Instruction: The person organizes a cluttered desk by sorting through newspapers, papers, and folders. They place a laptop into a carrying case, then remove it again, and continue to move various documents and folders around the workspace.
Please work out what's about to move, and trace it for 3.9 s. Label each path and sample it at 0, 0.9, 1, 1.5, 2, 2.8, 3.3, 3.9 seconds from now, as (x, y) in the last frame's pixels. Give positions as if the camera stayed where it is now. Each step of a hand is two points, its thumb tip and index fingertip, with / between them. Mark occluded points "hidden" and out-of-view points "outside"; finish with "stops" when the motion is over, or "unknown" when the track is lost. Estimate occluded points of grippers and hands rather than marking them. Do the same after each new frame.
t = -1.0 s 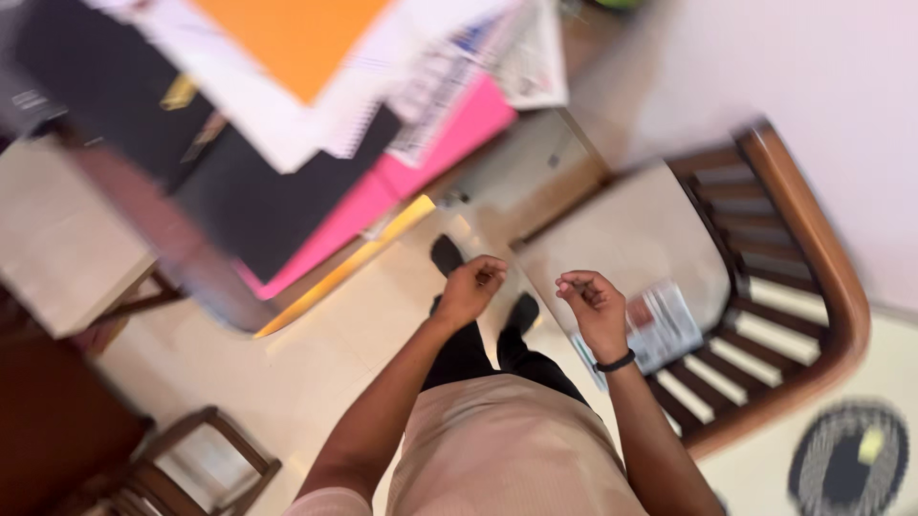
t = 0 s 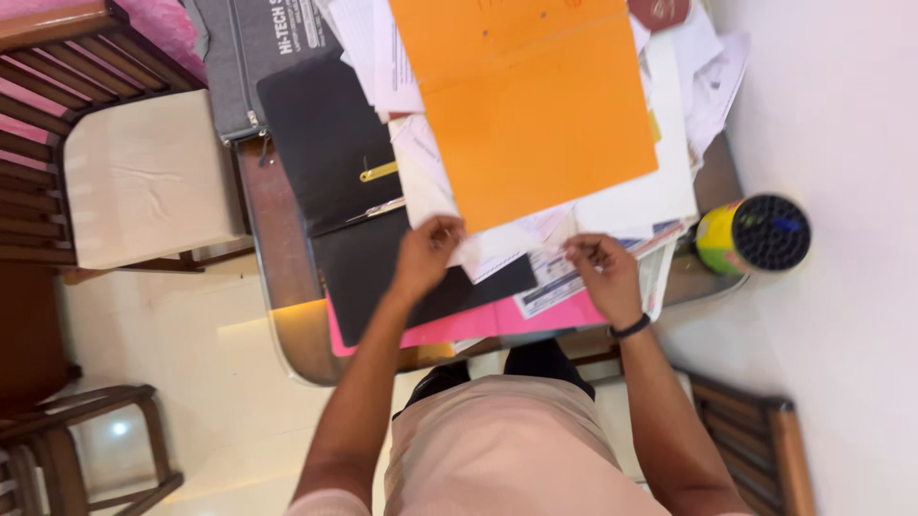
orange file folder: (516, 64) (521, 75) (530, 72) (587, 42) (411, 178) (390, 279) (386, 280) (395, 289)
left hand: (457, 234)/(459, 226) (432, 127)/(412, 117) (436, 136)/(415, 125) (499, 79)/(483, 72) (391, 200)/(378, 176) (310, 325)/(281, 318) (299, 318)/(285, 315) (328, 316)/(316, 313)
right hand: (571, 252)/(570, 243) (604, 37)/(605, 34) (608, 21)/(608, 17) outside (472, 286)/(432, 241) (369, 381)/(356, 364) (373, 385)/(361, 360) (426, 352)/(409, 334)

